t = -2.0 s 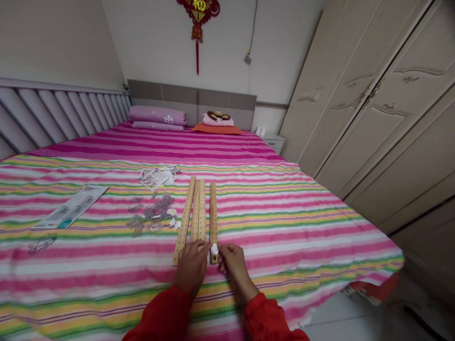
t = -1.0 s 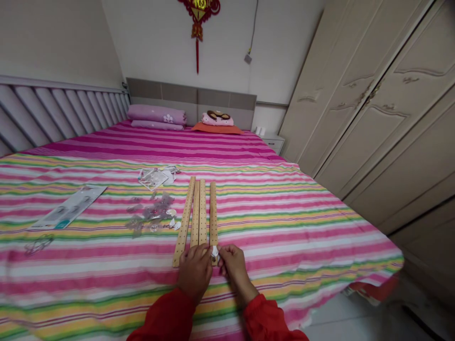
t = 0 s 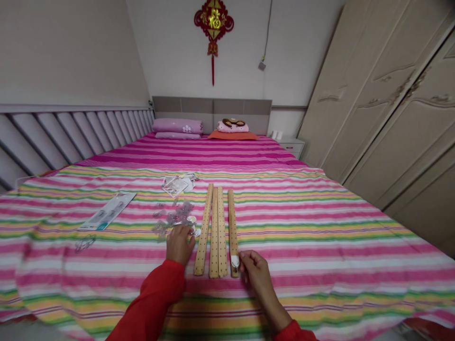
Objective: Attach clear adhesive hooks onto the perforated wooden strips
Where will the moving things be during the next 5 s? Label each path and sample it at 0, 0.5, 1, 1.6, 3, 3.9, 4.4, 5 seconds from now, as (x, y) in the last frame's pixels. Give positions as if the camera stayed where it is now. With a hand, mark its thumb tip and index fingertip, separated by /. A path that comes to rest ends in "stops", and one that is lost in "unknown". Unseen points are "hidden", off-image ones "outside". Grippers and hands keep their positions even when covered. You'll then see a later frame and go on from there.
white adhesive hook: (198, 232) (194, 231) (214, 249) (231, 250) (234, 241) stops
left hand: (191, 235)/(193, 231) (191, 235)/(190, 236) (207, 251)/(206, 249) (233, 266)/(239, 266) (229, 242)/(233, 239) (229, 244)/(231, 241) (230, 244)/(232, 238) (230, 246)/(232, 245)
right hand: (241, 250)/(242, 261) (235, 251)/(236, 260) (227, 249)/(226, 257) (237, 253)/(237, 252) (237, 237)/(240, 241) stops

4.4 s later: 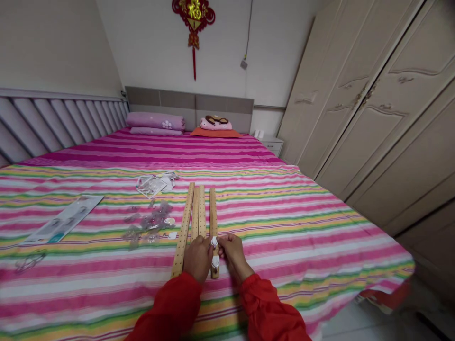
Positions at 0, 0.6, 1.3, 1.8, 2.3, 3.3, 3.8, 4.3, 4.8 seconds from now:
white adhesive hook: (173, 235) (173, 235) (173, 235) (172, 229) (209, 232) (215, 224) stops
left hand: (210, 245)/(212, 238) (211, 247)/(212, 245) (162, 236)/(166, 234) (168, 233)/(169, 234) (207, 240)/(205, 239) (214, 222)/(211, 220) (211, 226)/(215, 223) (209, 228)/(214, 224) (209, 227)/(216, 227)
right hand: (217, 237)/(221, 240) (217, 236)/(222, 242) (221, 233)/(223, 243) (223, 234)/(225, 242) (211, 236)/(212, 237) (216, 221)/(219, 227) stops

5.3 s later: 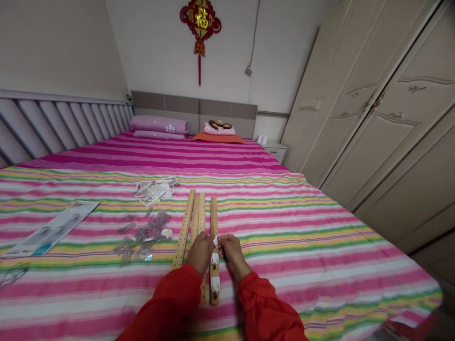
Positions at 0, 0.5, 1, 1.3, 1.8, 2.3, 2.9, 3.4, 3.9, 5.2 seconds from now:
white adhesive hook: (166, 232) (166, 232) (166, 232) (166, 232) (177, 231) (207, 237) (212, 236) (210, 240) (215, 231) (214, 226)
right hand: (217, 237)/(219, 241) (216, 237)/(220, 240) (219, 232)/(222, 242) (220, 232)/(222, 242) (223, 235)/(225, 241) (212, 236)/(210, 238) (216, 235)/(216, 238) (212, 243)/(215, 243) (218, 231)/(218, 237) (216, 222)/(220, 228)

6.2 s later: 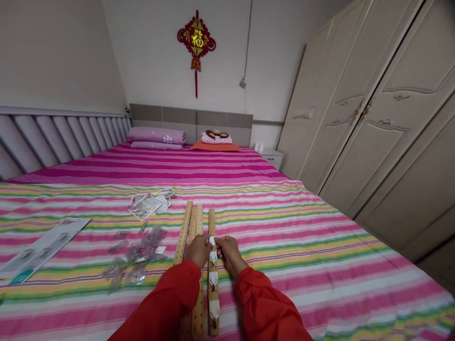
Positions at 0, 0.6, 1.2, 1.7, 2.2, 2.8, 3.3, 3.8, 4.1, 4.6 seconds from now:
perforated wooden strip: (213, 266) (213, 266) (213, 266) (213, 266) (213, 266) (213, 266) (212, 267) (213, 286) (213, 290) (213, 290)
white adhesive hook: (212, 242) (212, 243) (209, 262) stops
white adhesive hook: (161, 250) (161, 250) (161, 250) (161, 250) (161, 250) (159, 243) (163, 269) (191, 280) (198, 278) (214, 257)
left hand: (208, 244)/(212, 242) (209, 245)/(214, 243) (203, 243)/(206, 237) (151, 249)/(153, 251) (151, 247)/(153, 250) (150, 246)/(151, 247) (166, 260)/(160, 260) (189, 283)/(182, 276) (195, 281)/(190, 276) (213, 263)/(208, 260)
right hand: (214, 237)/(218, 243) (214, 239)/(218, 244) (216, 235)/(219, 245) (217, 239)/(220, 247) (220, 241)/(221, 247) (226, 315)/(227, 334) (215, 338)/outside outside (233, 335)/outside (217, 259)/(218, 265)

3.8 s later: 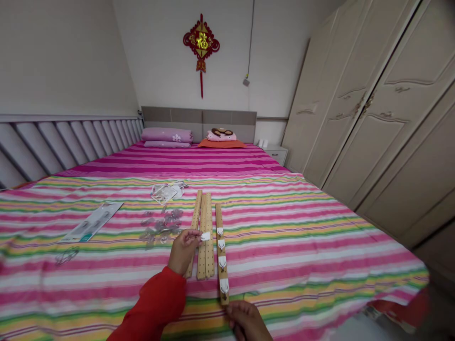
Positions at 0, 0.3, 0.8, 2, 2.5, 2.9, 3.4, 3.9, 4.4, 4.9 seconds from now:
white adhesive hook: (205, 237) (211, 235) (222, 223) stops
left hand: (205, 236)/(199, 235) (209, 234)/(205, 234) (221, 225)/(217, 226) (218, 223)/(219, 222) (216, 222)/(220, 221) (216, 222)/(222, 221) (217, 224)/(222, 225) (184, 222)/(185, 221) (163, 231)/(165, 231) (166, 225)/(163, 229)
right hand: (227, 306)/(227, 313) (236, 270)/(238, 277) (224, 224)/(224, 229) (222, 217)/(224, 219) (222, 218)/(224, 220) (221, 218)/(224, 221) (220, 220)/(225, 222) stops

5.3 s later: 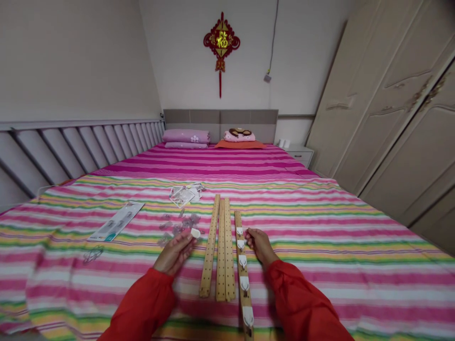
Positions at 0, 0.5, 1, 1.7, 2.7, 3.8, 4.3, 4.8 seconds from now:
white adhesive hook: (196, 233) (227, 248) (233, 244) (238, 233) (239, 219) stops
left hand: (194, 236)/(191, 234) (222, 248)/(220, 248) (232, 250)/(228, 242) (238, 232)/(233, 233) (236, 218)/(236, 217) (236, 220)/(237, 220) (237, 222)/(239, 222) (237, 223)/(239, 224)
right hand: (247, 226)/(250, 234) (233, 241)/(229, 246) (238, 243)/(240, 245) (243, 231)/(244, 235) (241, 216)/(244, 221) (240, 217)/(244, 221) unknown

